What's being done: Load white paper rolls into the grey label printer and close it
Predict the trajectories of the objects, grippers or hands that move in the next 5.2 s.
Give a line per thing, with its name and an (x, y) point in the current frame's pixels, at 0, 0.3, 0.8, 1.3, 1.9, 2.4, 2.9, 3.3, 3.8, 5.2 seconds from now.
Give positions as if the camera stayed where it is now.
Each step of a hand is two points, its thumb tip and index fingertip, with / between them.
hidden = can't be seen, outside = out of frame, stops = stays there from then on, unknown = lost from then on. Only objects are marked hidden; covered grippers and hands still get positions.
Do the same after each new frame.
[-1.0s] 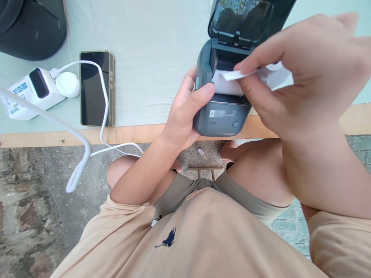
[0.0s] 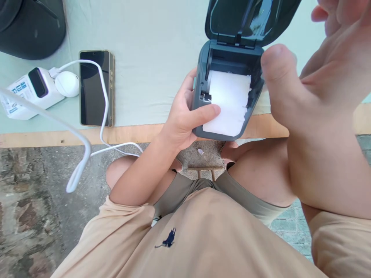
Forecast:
thin white paper roll with wide black core: (227, 90) (225, 89) (225, 103) (224, 119) (228, 125) (224, 123) (237, 81) (246, 83) hidden (329, 27)
left hand: (223, 103)/(214, 67) (218, 100)/(210, 70) (217, 93)/(212, 69) (219, 92)/(214, 62) (199, 71)/(236, 71) (193, 71)/(229, 75) (207, 76)/(222, 77) (218, 84)/(229, 72) (200, 66)/(236, 65) (206, 70)/(234, 74)
right hand: (274, 66)/outside (266, 81)/(285, 10) (263, 95)/(266, 54) (257, 97)/(256, 66) (257, 100)/(257, 69) (257, 103)/(268, 56) (270, 54)/(251, 50) (247, 96)/(241, 73) unknown

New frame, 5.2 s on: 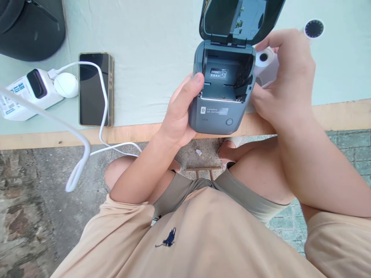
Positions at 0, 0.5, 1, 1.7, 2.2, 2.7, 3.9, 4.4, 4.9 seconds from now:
grey label printer: (221, 88) (220, 90) (219, 90) (217, 87) (215, 85) (224, 90) (223, 83) (223, 84) (230, 84)
thick white paper roll with narrow core: (265, 65) (280, 53) (241, 66) (220, 84) (218, 85) (227, 94) (219, 122) (219, 123) (222, 121)
left hand: (201, 70)/(227, 75) (198, 72)/(222, 76) (205, 72)/(219, 72) (200, 73)/(210, 75) (213, 92)/(206, 75) (221, 103)/(214, 70) (207, 80)/(201, 51) (213, 90)/(205, 52) (189, 70)/(221, 57)
right hand: (252, 80)/(257, 50) (280, 59)/(293, 18) (241, 90)/(245, 46) (233, 99)/(221, 93) (230, 98)/(245, 49) unknown

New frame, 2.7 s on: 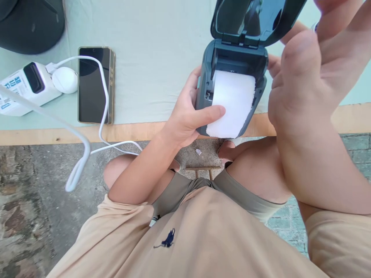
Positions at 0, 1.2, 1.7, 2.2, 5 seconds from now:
grey label printer: (231, 88) (230, 81) (231, 82) (237, 82) (233, 89)
thick white paper roll with narrow core: (233, 93) (223, 124) (223, 125) (224, 122) (344, 32)
left hand: (228, 102)/(220, 68) (214, 77)/(209, 46) (220, 88)/(213, 48) (195, 66)/(230, 53) (216, 70)/(241, 64)

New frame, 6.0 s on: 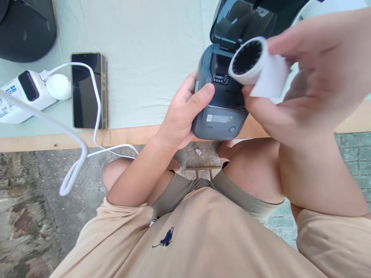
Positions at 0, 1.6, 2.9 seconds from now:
left hand: (212, 84)/(222, 70) (233, 110)/(211, 55) (190, 72)/(229, 64)
right hand: (258, 92)/(264, 48) (332, 76)/(272, 53) (249, 101)/(245, 49)

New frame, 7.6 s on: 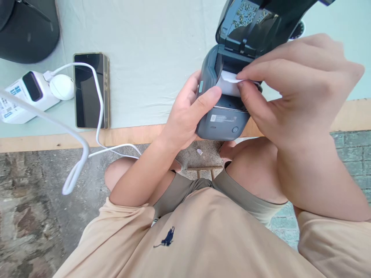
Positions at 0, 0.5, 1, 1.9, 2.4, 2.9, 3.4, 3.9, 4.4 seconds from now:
grey label printer: (225, 94) (225, 90) (230, 94) (229, 90) (231, 90) (231, 92) (253, 84) (255, 82) (236, 74)
thick white paper roll with narrow core: (231, 83) (228, 90) (232, 99) (226, 124) (225, 128) (227, 130) (248, 131) (246, 126) (230, 125)
left hand: (217, 84)/(222, 70) (221, 97)/(214, 69) (229, 114)/(216, 58) (232, 122)/(205, 50) (219, 98)/(217, 63) (224, 97)/(224, 67) (217, 76)/(219, 73) (204, 96)/(157, 122) (186, 54)/(229, 35)
right hand: (248, 92)/(241, 83) (234, 107)/(247, 60) unknown

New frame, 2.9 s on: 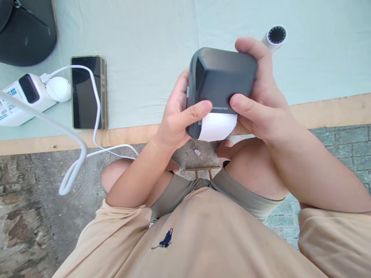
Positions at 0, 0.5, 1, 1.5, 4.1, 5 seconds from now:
grey label printer: (220, 91) (239, 83) (241, 81) (223, 74) (207, 84) (206, 87)
thick white paper roll with narrow core: (218, 127) (237, 127) (235, 122) (220, 121) hidden hidden
left hand: (213, 96)/(213, 69) (204, 76)/(208, 74) (195, 95)/(151, 120) (177, 57)/(214, 40) (182, 63)/(214, 61) (197, 78)/(201, 67)
right hand: (234, 101)/(239, 44) (262, 93)/(275, 21) (261, 91)/(276, 26) (250, 79)/(258, 16) (259, 54)/(263, 21) unknown

